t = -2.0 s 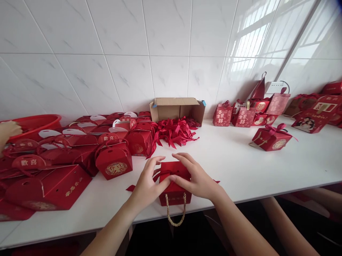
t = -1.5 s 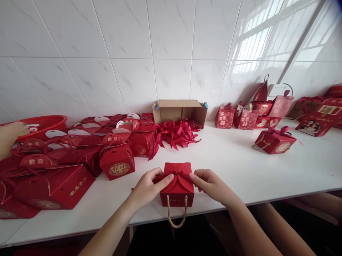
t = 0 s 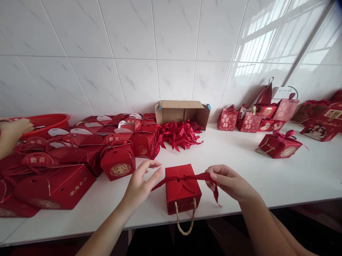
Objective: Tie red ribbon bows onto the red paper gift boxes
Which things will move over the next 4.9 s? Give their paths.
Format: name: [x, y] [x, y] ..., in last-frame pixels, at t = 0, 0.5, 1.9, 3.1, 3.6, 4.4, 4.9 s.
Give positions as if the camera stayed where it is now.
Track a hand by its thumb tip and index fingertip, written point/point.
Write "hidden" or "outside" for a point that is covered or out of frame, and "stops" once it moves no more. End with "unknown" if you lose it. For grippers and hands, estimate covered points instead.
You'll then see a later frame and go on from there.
red satin ribbon: [184, 178] [188, 165] [182, 164] [176, 173] [179, 168] [176, 178] [172, 177]
left hand: [164, 169]/[163, 168] [179, 162]/[175, 153] [182, 166]/[182, 156] [175, 174]/[175, 175] [176, 171]/[175, 169] [175, 175]/[178, 177] [170, 171]/[172, 174]
right hand: [207, 174]/[209, 186] [196, 169]/[192, 167] [180, 173]/[185, 186] [181, 175]/[180, 179] [180, 170]/[175, 175] [183, 173]/[183, 164] [187, 179]/[171, 182]

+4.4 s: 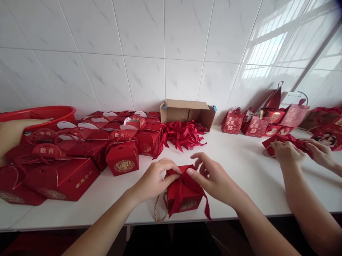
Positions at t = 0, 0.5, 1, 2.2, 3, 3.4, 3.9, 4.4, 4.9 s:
red gift box with gold rope handle: [184, 191] [184, 190] [185, 191] [185, 191] [185, 192] [186, 191] [232, 153] [258, 133] [258, 133]
red satin ribbon: [181, 178] [176, 176] [180, 175] [183, 176] [185, 178] [183, 181] [232, 143] [258, 123] [258, 123]
left hand: [180, 174]/[183, 176] [175, 170]/[177, 174] [179, 169]/[172, 177] [187, 173]/[174, 178] [189, 180]/[181, 180] [176, 173]/[172, 166] [148, 170]/[146, 156] [139, 160]/[130, 146] [157, 168]/[159, 154]
right hand: [188, 172]/[188, 164] [192, 180]/[176, 181] [191, 181]/[177, 187] [197, 168]/[199, 169] [202, 166]/[213, 171] [217, 217]/[202, 160] [217, 171]/[246, 159] [217, 181]/[217, 170] [216, 180]/[216, 169]

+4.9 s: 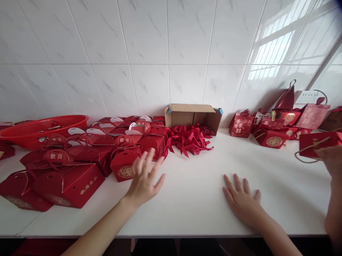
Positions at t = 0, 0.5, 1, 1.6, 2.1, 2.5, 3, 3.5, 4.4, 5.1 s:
pile of red ribbons: [189, 139] [189, 139] [188, 135] [187, 132] [186, 132] [185, 132] [185, 132] [185, 132] [185, 132] [186, 129]
left hand: [162, 174]/[163, 159] [187, 166]/[190, 149] [184, 151]/[189, 134] [185, 141]/[184, 131] [185, 141]/[186, 135] [183, 139]/[185, 127] [189, 143]/[189, 127] [191, 145]/[189, 128] [186, 142]/[188, 129] [184, 145]/[185, 130]
right hand: [226, 189]/[225, 176] [197, 167]/[202, 150] [188, 148]/[189, 134] [187, 140]/[185, 135] [186, 138]/[189, 139] [188, 130]/[188, 132] [191, 130]/[190, 131] [187, 137]/[188, 135] [188, 137]/[186, 135] [191, 137]/[196, 132]

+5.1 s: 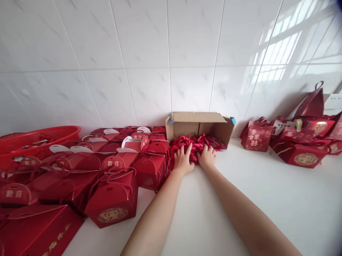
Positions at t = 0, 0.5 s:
left hand: [191, 163]/[191, 144] [186, 171]/[187, 150]

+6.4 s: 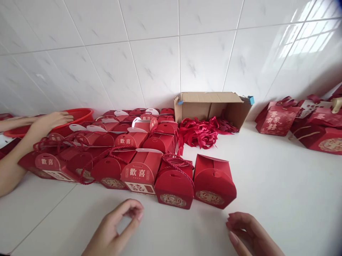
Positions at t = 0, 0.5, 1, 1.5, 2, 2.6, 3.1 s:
red gift box with red cord handle: [175, 183] [175, 183] [190, 178] stops
red gift box with gold emblem: [214, 182] [214, 182] [228, 177] [225, 174] stops
red satin ribbon: hidden hidden hidden hidden hidden [225, 115] [212, 122]
left hand: [141, 215]/[141, 214] [162, 208]/[160, 208] [173, 218]/[172, 193] [176, 147]/[168, 140] [190, 147]/[183, 137] [199, 125]/[195, 117] [211, 127]/[204, 135]

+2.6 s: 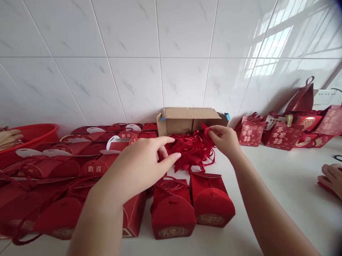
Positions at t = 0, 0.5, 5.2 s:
red satin ribbon: [206, 134] [193, 149] [249, 195]
left hand: [179, 153]/[176, 141] [192, 155]/[186, 161] unknown
right hand: [208, 131]/[205, 132] [196, 146]/[193, 156] [215, 160]/[221, 165]

